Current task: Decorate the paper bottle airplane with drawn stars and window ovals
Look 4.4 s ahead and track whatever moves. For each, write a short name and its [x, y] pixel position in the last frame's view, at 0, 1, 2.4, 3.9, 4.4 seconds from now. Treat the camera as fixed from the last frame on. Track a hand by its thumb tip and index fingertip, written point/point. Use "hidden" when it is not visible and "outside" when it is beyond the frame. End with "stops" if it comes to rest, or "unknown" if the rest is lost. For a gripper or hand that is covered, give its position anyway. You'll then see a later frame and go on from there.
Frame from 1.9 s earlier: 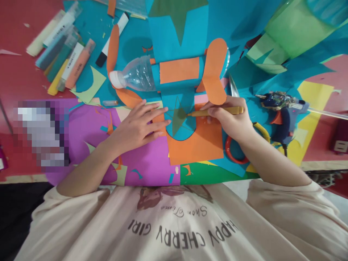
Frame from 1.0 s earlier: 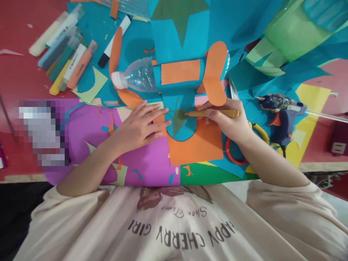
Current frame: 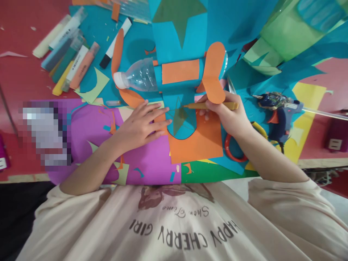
yellow marker pen: [210, 106] [203, 103] [204, 102] [204, 103] [206, 104]
right hand: [202, 100]/[199, 105] [193, 103]/[194, 101] stops

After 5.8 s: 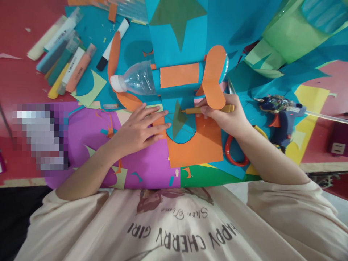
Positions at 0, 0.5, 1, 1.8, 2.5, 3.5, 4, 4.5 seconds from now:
yellow marker pen: [208, 110] [210, 108] [210, 111] [210, 111] [213, 111] [214, 110] [213, 111] [217, 110]

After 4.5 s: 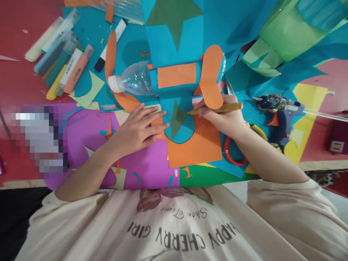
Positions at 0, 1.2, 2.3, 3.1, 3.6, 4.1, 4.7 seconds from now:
right hand: [197, 109]/[196, 112] [197, 114]/[196, 117] [198, 114]/[198, 119] [198, 111]/[199, 115] stops

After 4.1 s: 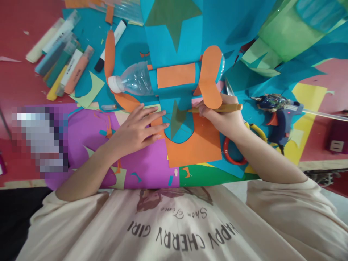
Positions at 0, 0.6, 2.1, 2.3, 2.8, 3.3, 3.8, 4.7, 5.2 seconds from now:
yellow marker pen: [215, 109] [215, 110] [218, 108] [217, 109] [219, 106] [220, 105] [219, 106] [194, 124] [191, 125]
left hand: [159, 134]/[167, 128] [160, 134]/[167, 128] [160, 134]/[168, 129] [160, 134]/[168, 128] [159, 134]/[168, 128] [160, 134]/[168, 128] [159, 134]/[168, 127] [166, 140]/[174, 126] [163, 139]/[173, 127]
right hand: [198, 109]/[199, 113] [198, 110]/[199, 114] [200, 108]/[204, 114] [199, 109]/[203, 114] [199, 104]/[204, 112] [199, 103]/[205, 110] [198, 105]/[202, 110] [180, 125]/[178, 122] [179, 128]/[176, 124]

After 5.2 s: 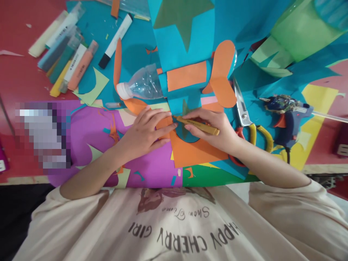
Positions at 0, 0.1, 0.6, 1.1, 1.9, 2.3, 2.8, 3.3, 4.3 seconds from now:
yellow marker pen: [197, 125] [196, 125] [199, 124] [198, 124] [200, 124] [200, 124] [201, 123] [202, 122] [203, 121]
right hand: [184, 127]/[181, 123] [184, 127]/[180, 123] [185, 126]/[182, 123] [186, 126]/[182, 123] [187, 125]/[183, 124] [187, 125]/[185, 124] [187, 124]/[186, 123] [188, 123]/[187, 122] [189, 122]/[189, 122]

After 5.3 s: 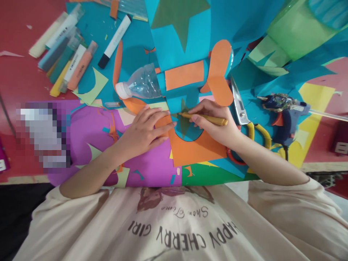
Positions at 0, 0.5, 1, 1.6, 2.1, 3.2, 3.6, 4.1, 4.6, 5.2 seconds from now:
yellow marker pen: [203, 118] [204, 120] [204, 118] [206, 116] [207, 118] [216, 107] [213, 119] stops
plastic bottle airplane with paper wings: [182, 77] [182, 77] [182, 77] [182, 77] [182, 77] [181, 76] [179, 69] stops
orange paper sheet: [198, 144] [198, 144] [198, 144] [198, 144] [198, 144] [196, 145] [187, 145] stops
left hand: [166, 135]/[176, 126] [166, 135]/[175, 125] [166, 135]/[175, 125] [166, 135]/[176, 125] [166, 135]/[175, 125] [165, 134]/[172, 126] [165, 132]/[168, 124] [165, 133]/[169, 124] [165, 133]/[170, 127] [165, 133]/[170, 126]
right hand: [189, 117]/[191, 119] [191, 119]/[191, 122] [192, 117]/[193, 120] [193, 115]/[196, 117] [194, 118]/[196, 121] [199, 102]/[196, 106] [185, 122]/[192, 124] [185, 123]/[194, 129] [188, 122]/[197, 128] [189, 121]/[197, 127]

